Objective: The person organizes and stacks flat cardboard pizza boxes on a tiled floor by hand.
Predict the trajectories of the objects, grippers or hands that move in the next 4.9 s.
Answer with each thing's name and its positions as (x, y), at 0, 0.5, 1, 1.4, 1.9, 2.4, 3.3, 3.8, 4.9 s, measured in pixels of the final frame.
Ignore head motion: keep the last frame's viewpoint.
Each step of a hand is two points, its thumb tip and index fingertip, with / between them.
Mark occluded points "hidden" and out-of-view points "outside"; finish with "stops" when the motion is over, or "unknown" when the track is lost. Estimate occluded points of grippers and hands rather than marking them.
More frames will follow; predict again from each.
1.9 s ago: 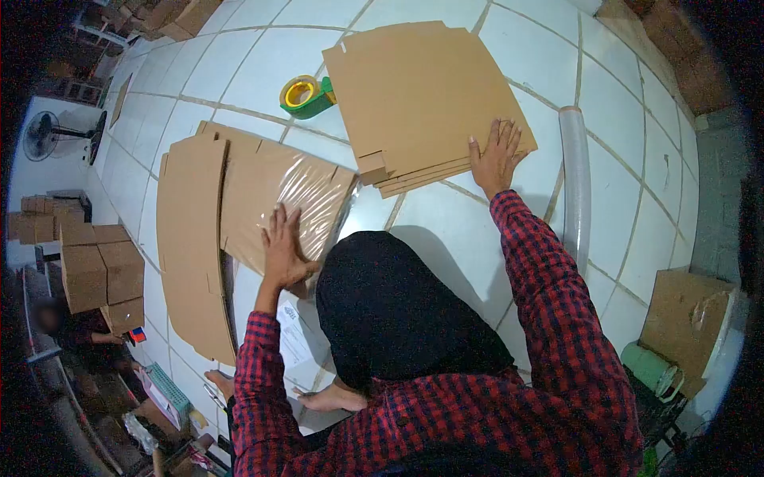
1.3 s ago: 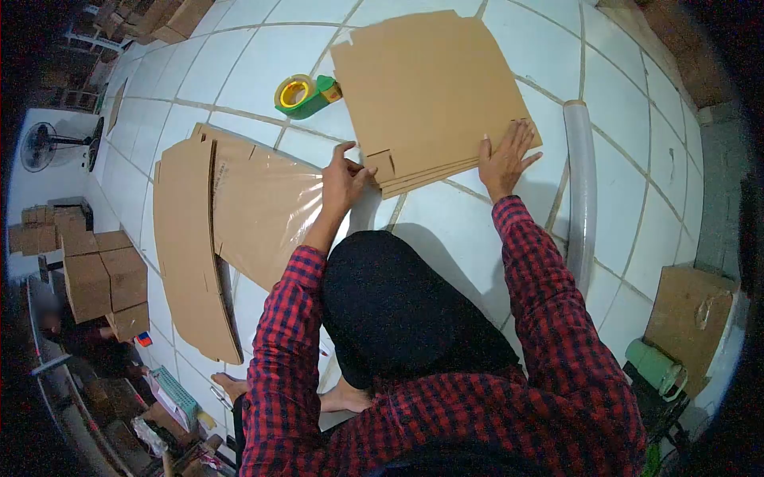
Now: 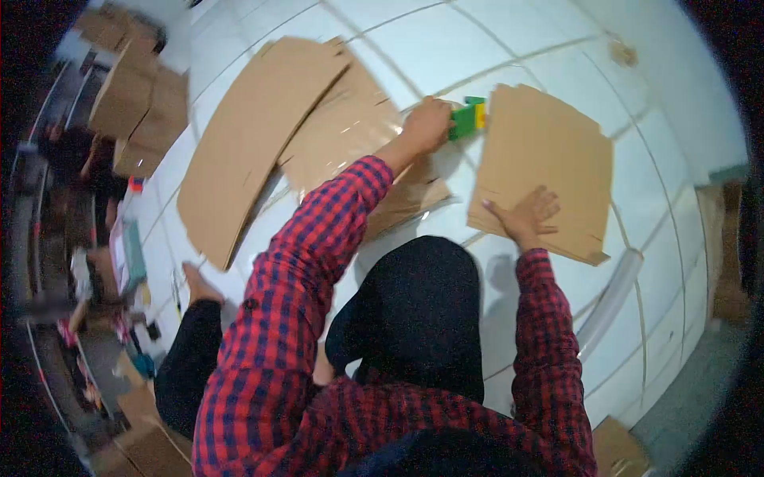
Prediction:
green tape dispenser with yellow roll: (462, 118) (265, 245) (272, 245) (272, 245) (272, 245) (272, 245) (272, 245) (267, 250) (191, 320)
plastic-wrapped bundle of printed pizza boxes: (349, 141) (349, 141) (362, 151) (353, 146) (351, 140) (407, 127) (443, 139) (452, 129) (468, 137)
stack of folded cardboard pizza boxes: (544, 169) (561, 170) stops
left hand: (449, 126)/(447, 113) (262, 268)/(257, 257) (416, 233)/(430, 193) (446, 217)/(454, 184) (438, 202)/(433, 186) (534, 166)/(520, 161) (441, 202)/(431, 167) (276, 251)/(260, 241) (221, 262)/(206, 252)
right hand: (485, 205)/(546, 189) (488, 203)/(543, 186) (489, 206)/(545, 187) (491, 208)/(548, 187) (494, 208)/(547, 187) (518, 190)/(542, 185) (523, 186)/(539, 183) (527, 184)/(538, 181) (318, 186)/(315, 186)

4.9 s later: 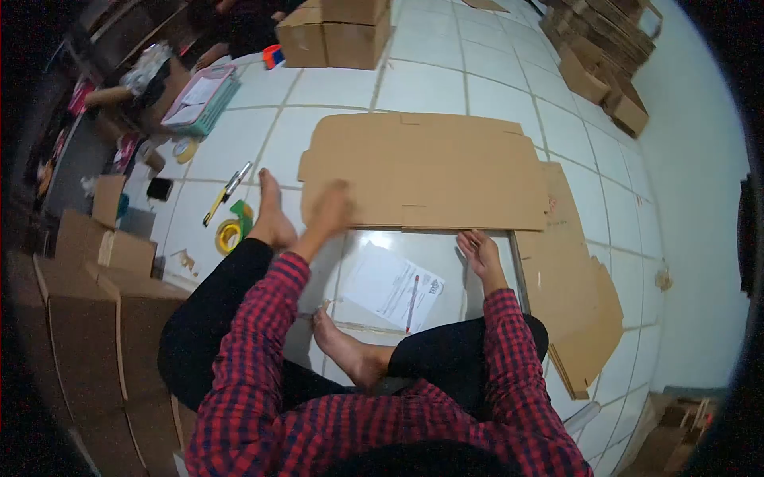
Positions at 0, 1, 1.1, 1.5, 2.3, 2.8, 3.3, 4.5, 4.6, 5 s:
flat cardboard pizza box sheet: (420, 171) (441, 180) (441, 181) (438, 176) (439, 139) (456, 207) (444, 236) (402, 337) (407, 344) (508, 279)
left hand: (345, 212)/(340, 191) (441, 131)/(428, 116) (439, 126)/(427, 115) (423, 109)/(410, 105) (382, 71)/(379, 63) (336, 118)/(342, 105) (294, 264)/(322, 206) (365, 320)/(367, 293) (383, 341)/(386, 310) (689, 107)/outside
right hand: (474, 232)/(467, 229) (466, 219)/(468, 219) (468, 221)/(470, 220) (470, 232)/(482, 228) (525, 228)/(545, 206) (629, 295)/(641, 231) (619, 357)/(642, 283) (566, 366)/(561, 354) (578, 378)/(575, 351) unknown

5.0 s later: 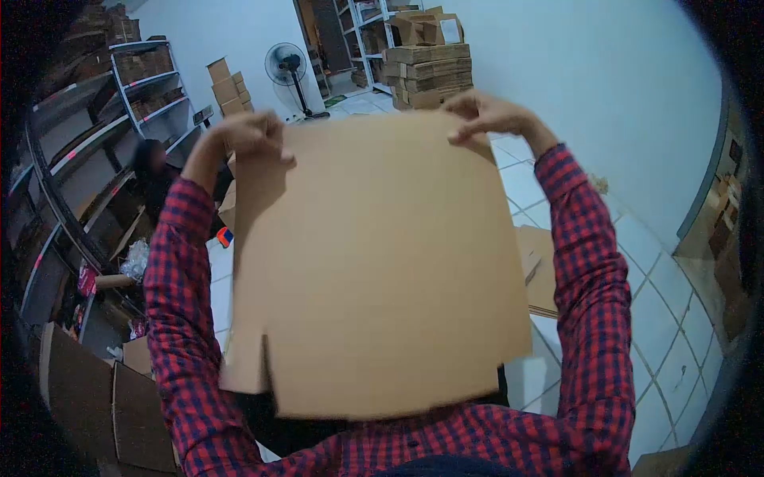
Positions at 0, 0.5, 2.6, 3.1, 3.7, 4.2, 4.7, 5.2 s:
plastic-wrapped bundle of printed pizza boxes: (494, 272) (494, 272) (494, 272) (494, 272) (494, 272) (494, 272) (494, 272) (464, 253)
flat cardboard pizza box sheet: (382, 262) (467, 263) (490, 290) (475, 262) (488, 276) (561, 260) (552, 269) (552, 270)
left hand: (286, 162)/(272, 153) (403, 301)/(412, 281) (442, 331)/(433, 325) (432, 303)/(436, 302) (456, 313)/(454, 310) (526, 262)/(513, 269) (517, 276)/(501, 279) (519, 286)/(509, 269)
right hand: (456, 130)/(439, 119) (523, 303)/(520, 290) (548, 327)/(550, 319) (555, 293)/(555, 287) (558, 311)/(552, 303) (597, 308)/(592, 306) (580, 304)/(596, 301) unknown

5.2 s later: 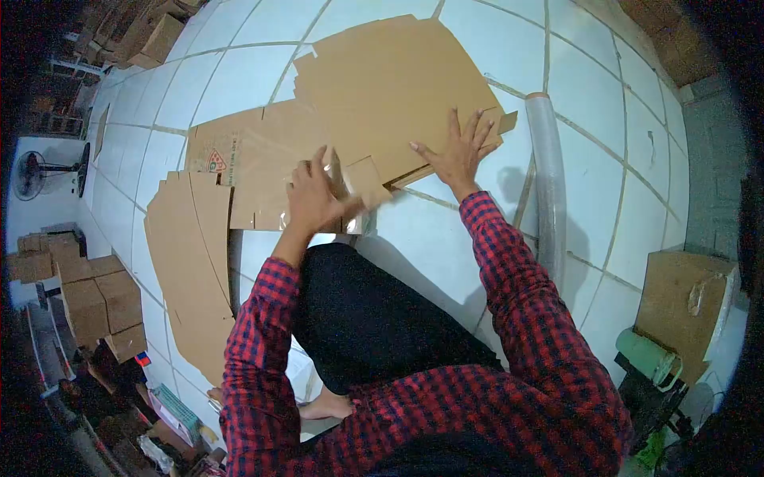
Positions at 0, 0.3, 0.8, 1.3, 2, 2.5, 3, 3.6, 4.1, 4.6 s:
plastic-wrapped bundle of printed pizza boxes: (269, 165) (276, 167) (255, 173) (230, 193) stops
stack of folded cardboard pizza boxes: (408, 176) (408, 176) (408, 176) (408, 176) (386, 116) (383, 117) (384, 116) (403, 125) (198, 112) (198, 153)
flat cardboard pizza box sheet: (399, 105) (400, 105) (402, 104) (397, 105) (384, 108) (381, 109) (382, 110) (400, 118) (269, 193) (248, 212)
left hand: (361, 183)/(329, 160) (379, 216)/(357, 144) (320, 227)/(304, 173) (358, 205)/(364, 178) (332, 183)/(319, 189) (339, 188)/(326, 196) (343, 187)/(324, 180) (346, 206)/(349, 195) (217, 249)/(206, 233) (235, 272)/(219, 253)

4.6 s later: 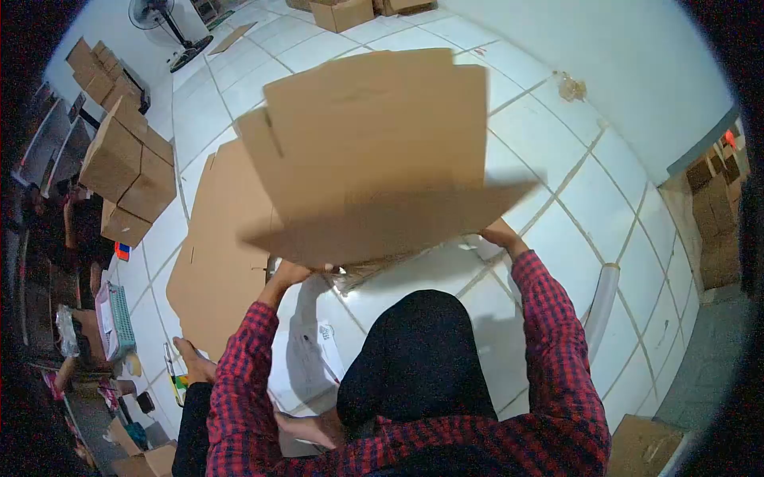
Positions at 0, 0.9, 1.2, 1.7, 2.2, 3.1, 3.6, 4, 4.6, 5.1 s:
plastic-wrapped bundle of printed pizza boxes: (364, 270) (364, 270) (364, 270) (364, 270) (378, 197) (411, 205) (440, 191) (414, 196) outside outside
stack of folded cardboard pizza boxes: (376, 143) (396, 207) (395, 212) (444, 213) (525, 220) (525, 205) (528, 213) (526, 220) stops
flat cardboard pizza box sheet: (388, 227) (390, 195) (389, 200) (437, 201) (519, 211) (520, 196) (524, 204) stops
flat cardboard pizza box sheet: (221, 256) (221, 256) (221, 256) (221, 256) (221, 256) (221, 256) (221, 256) (221, 256) (201, 277) (88, 317)
left hand: (329, 265)/(325, 238) (346, 277)/(342, 275) (355, 285)/(349, 279) (418, 287)/(398, 275) (365, 264)/(338, 265) (339, 246)/(343, 239) (441, 234)/(441, 244) (446, 239)/(435, 256) (249, 325)/(235, 316) unknown
right hand: (463, 224)/(462, 203) (473, 230)/(473, 230) (473, 223)/(475, 237) (481, 231)/(486, 225) (531, 259)/(534, 260) (518, 234)/(516, 236) (496, 243)/(499, 246) (482, 255)/(469, 256) (287, 295)/(285, 297) (148, 219)/(118, 191)

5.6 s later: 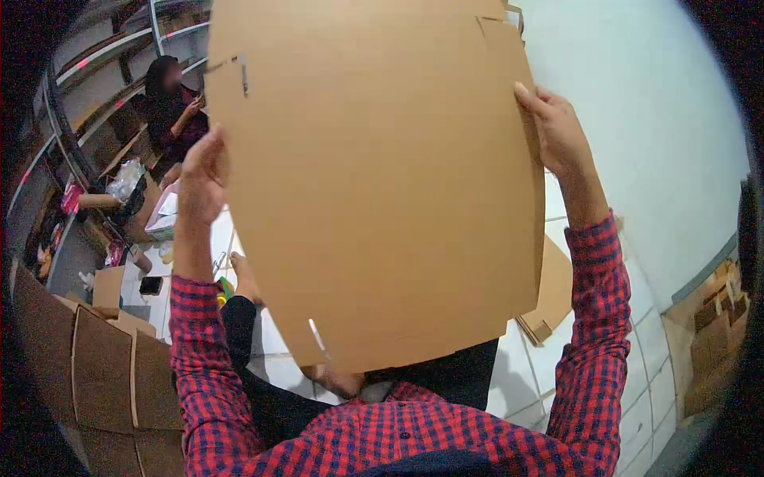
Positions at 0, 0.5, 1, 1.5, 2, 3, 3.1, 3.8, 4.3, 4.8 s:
flat cardboard pizza box sheet: (376, 155) (417, 224) (478, 127) (464, 374) (463, 388) (473, 302) (477, 301) (559, 268) (543, 275) (545, 270)
left hand: (213, 138)/(228, 123) (319, 193)/(328, 182) (386, 142)/(390, 128) (396, 330)/(414, 327) (397, 370)/(407, 359) (410, 326)/(407, 318) (412, 319)/(407, 310) (512, 260)/(506, 249) (501, 261)/(490, 250) (467, 256)/(461, 261)
right hand: (518, 83)/(501, 85) (526, 194)/(515, 177) (566, 160)/(564, 148) (529, 354)/(528, 338) (519, 381)/(518, 370) (509, 347)/(512, 339) (514, 345)/(517, 335) (549, 323)/(555, 328) (526, 318)/(538, 298) (518, 310)/(536, 290)

